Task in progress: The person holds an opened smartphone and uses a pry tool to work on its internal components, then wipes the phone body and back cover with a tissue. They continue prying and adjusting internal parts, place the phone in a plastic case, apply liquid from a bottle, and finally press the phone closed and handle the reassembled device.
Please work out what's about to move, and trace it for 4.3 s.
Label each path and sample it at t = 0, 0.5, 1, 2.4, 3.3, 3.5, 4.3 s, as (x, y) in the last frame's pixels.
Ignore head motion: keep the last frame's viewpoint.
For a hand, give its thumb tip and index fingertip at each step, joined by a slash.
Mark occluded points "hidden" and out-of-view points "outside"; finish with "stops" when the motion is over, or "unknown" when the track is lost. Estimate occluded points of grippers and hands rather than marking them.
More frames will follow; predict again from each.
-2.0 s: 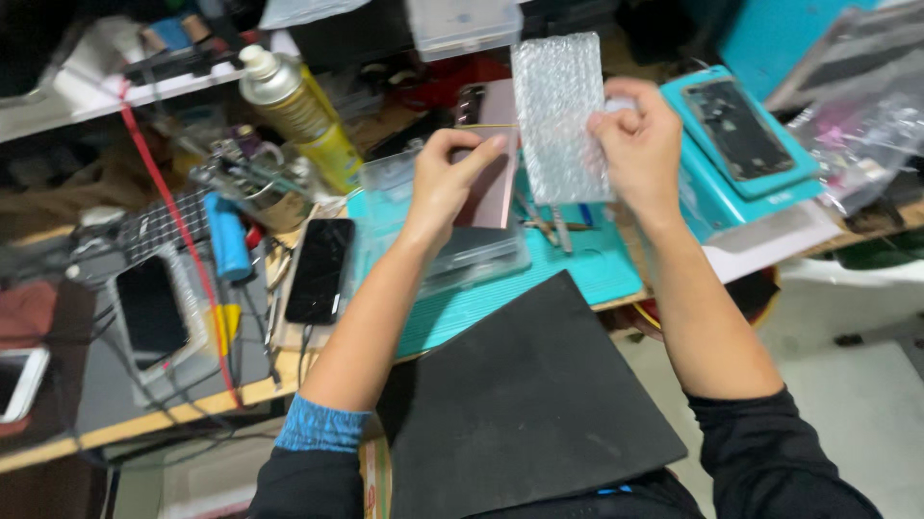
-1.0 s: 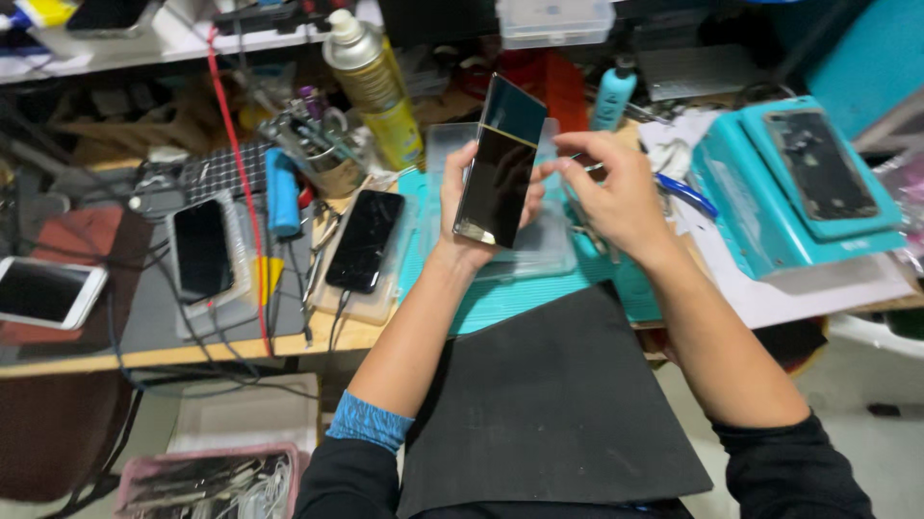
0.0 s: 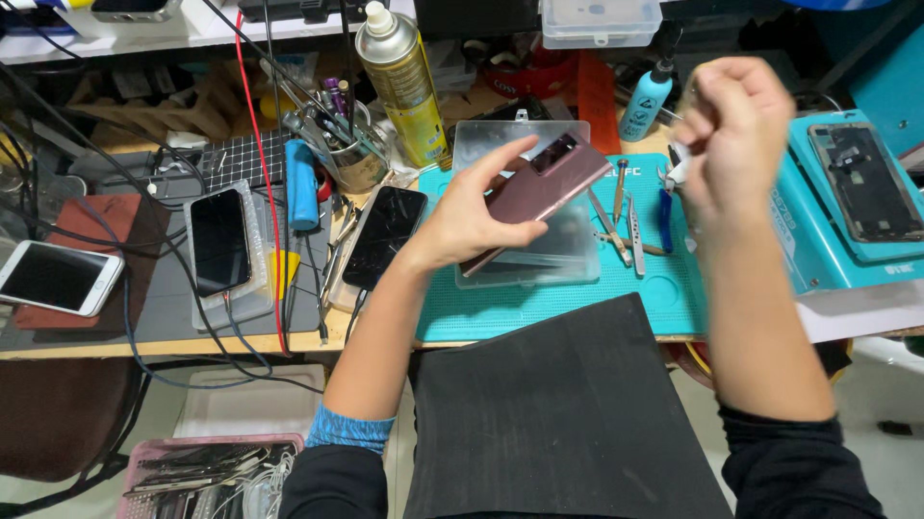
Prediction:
bronze smartphone: (537, 196) (530, 141) (518, 137) (507, 153) (468, 140) stops
bronze phone back cover: (537, 196) (530, 141) (518, 137) (514, 153) (537, 112) (546, 112) (553, 118)
left hand: (539, 229)/(530, 136) (541, 146)/(497, 88) (486, 147)/(507, 105) (517, 188)/(493, 116) (430, 148)/(467, 127) stops
right hand: (709, 73)/(711, 76) (581, 170)/(578, 127) (551, 169)/(539, 120) (529, 217)/(512, 139) (584, 149)/(559, 122) (598, 145)/(557, 123) (601, 154)/(563, 130)

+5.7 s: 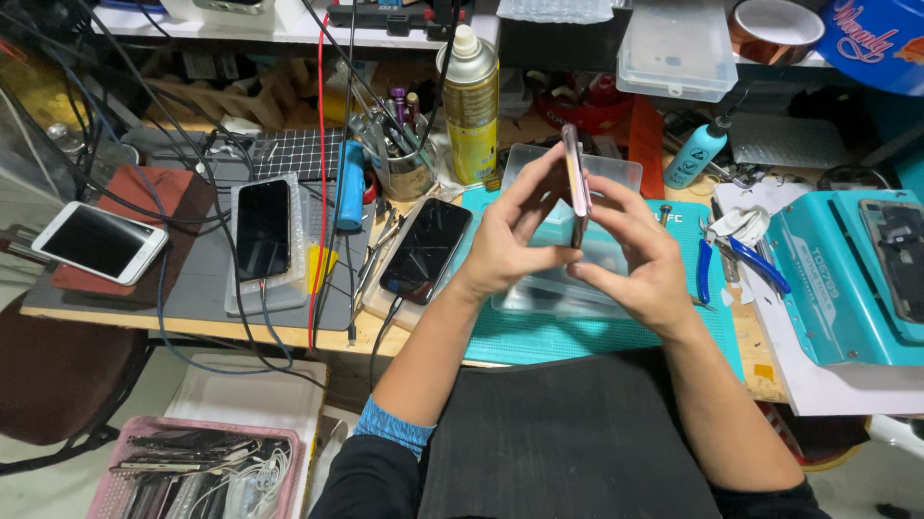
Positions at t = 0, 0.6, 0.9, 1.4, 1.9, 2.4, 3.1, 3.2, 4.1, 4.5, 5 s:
bronze smartphone: (575, 185) (554, 192) (563, 197) (540, 180) (560, 177) (582, 189) (598, 203) (600, 202) (576, 180) (576, 190) (576, 195)
bronze phone back cover: (580, 185) (554, 189) (564, 191) (541, 177) (561, 169) (587, 183) hidden hidden hidden hidden hidden
left hand: (578, 257)/(563, 142) (499, 162)/(560, 180) (503, 165)/(571, 187) (521, 178)/(526, 160) (596, 223)/(515, 141) (588, 223)/(534, 143) (583, 224)/(594, 182) (584, 222)/(597, 177) (555, 190)/(558, 173) (555, 197)/(557, 185) (553, 198)/(557, 190)
right hand: (571, 276)/(578, 211) (599, 240)/(613, 210) (602, 228)/(618, 211) (605, 256)/(614, 213) (603, 228)/(609, 192) (609, 221)/(628, 200) (611, 220)/(622, 207) (614, 215)/(627, 202) (602, 213)/(596, 207) (608, 218)/(604, 212) (610, 220)/(606, 218)

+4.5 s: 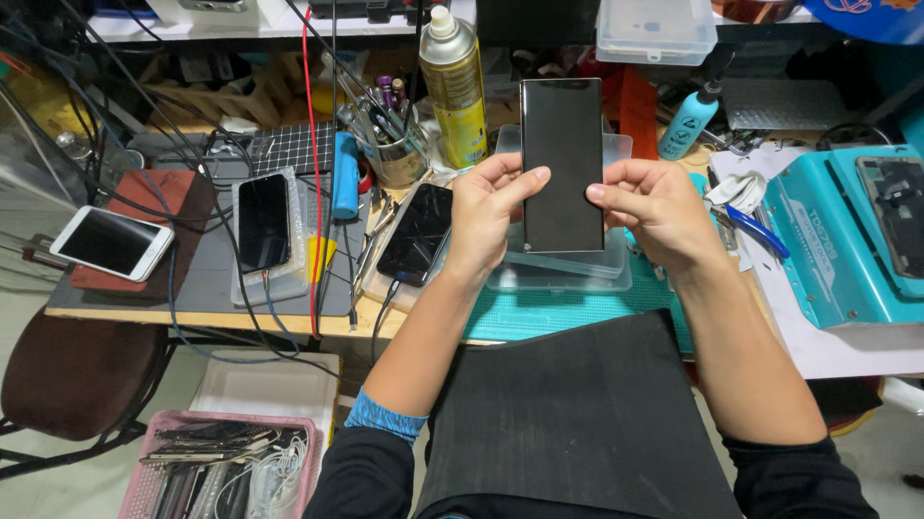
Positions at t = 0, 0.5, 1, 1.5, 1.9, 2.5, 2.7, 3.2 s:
bronze smartphone: (562, 164) (562, 169) (566, 154) (546, 156) (556, 196) (559, 220) (559, 220) (561, 188)
left hand: (540, 172)/(543, 161) (538, 173)/(543, 165) (555, 176)/(537, 130) (558, 180)/(552, 147) (574, 221)/(520, 156) (594, 232)/(538, 186) (594, 244)/(533, 201) (553, 184)/(570, 175)
right hand: (595, 190)/(591, 185) (596, 192)/(594, 191) (591, 186)/(595, 182) (570, 216)/(561, 182) (617, 173)/(604, 167) (590, 203)/(585, 196) (589, 205)/(585, 189) (594, 182)/(593, 161)

